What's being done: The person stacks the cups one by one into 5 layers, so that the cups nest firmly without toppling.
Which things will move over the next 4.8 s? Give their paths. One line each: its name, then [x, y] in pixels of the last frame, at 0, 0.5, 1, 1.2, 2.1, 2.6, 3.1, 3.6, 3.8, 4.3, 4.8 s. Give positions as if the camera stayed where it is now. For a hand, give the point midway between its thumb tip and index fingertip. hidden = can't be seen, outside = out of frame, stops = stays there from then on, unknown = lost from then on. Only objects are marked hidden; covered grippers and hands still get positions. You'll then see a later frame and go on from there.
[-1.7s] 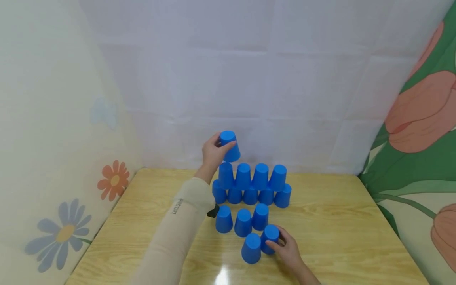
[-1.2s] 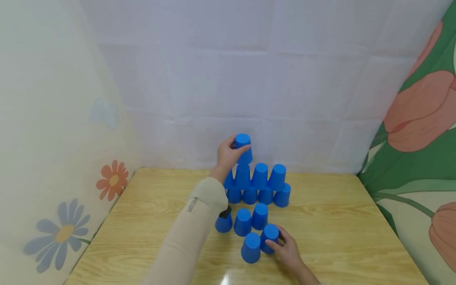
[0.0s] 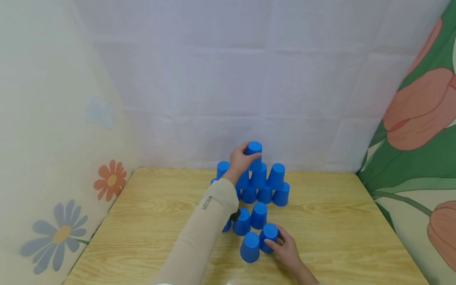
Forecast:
blue plastic cup: [269, 238] [269, 238] [269, 238] [269, 238] [271, 230] [281, 215] [285, 200] [287, 186] [286, 182] [285, 168] [281, 161]
left hand: [242, 147] [238, 145] [233, 144] [230, 143] [222, 159] [220, 184] [222, 203] [230, 223] [233, 228] [236, 232] [237, 235]

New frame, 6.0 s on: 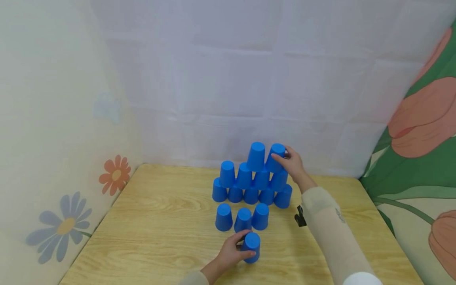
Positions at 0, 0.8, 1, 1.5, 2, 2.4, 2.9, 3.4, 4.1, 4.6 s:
blue plastic cup: [251, 247] [250, 247] [248, 247] [234, 246] [216, 239] [200, 226] [195, 206] [200, 187] [215, 164] [224, 155]
left hand: [239, 238] [239, 238] [236, 236] [222, 233] [203, 226] [188, 215] [183, 196] [187, 177] [203, 155] [210, 146]
right hand: [260, 149] [261, 149] [263, 150] [268, 156] [272, 166] [265, 180] [258, 193] [252, 203] [246, 208] [244, 208]

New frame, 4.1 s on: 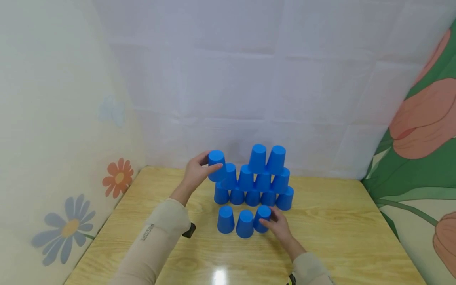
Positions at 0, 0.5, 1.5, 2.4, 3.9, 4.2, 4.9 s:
blue plastic cup: [217, 165] [225, 157] [238, 157] stops
blue plastic cup: [262, 219] [262, 218] [262, 219] [262, 218] [262, 217] [263, 213] [272, 196]
left hand: [204, 157] [211, 148] [226, 149] [226, 148] [206, 174] [208, 183] [210, 197]
right hand: [247, 209] [246, 210] [247, 210] [248, 210] [247, 207] [248, 203] [257, 187]

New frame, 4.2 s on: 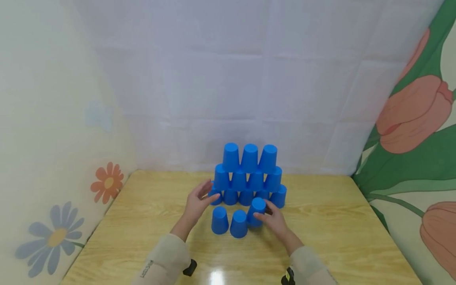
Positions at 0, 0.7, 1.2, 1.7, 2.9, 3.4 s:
blue plastic cup: [256, 212] [265, 195] [269, 178] [268, 163] hidden [264, 136]
left hand: [201, 185] [203, 199] [206, 208] stops
right hand: [242, 203] [250, 187] [254, 169] [254, 156] unknown

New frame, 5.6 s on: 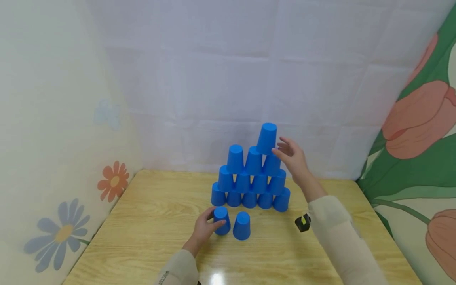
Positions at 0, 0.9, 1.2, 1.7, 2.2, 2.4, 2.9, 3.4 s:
blue plastic cup: hidden [207, 206] [206, 199] [202, 186] [204, 178] [204, 172] [207, 158] [214, 148]

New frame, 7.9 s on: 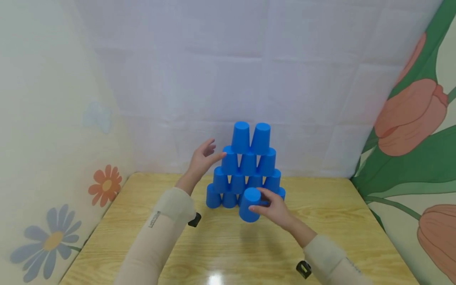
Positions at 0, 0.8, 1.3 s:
blue plastic cup: hidden [255, 184] [258, 156]

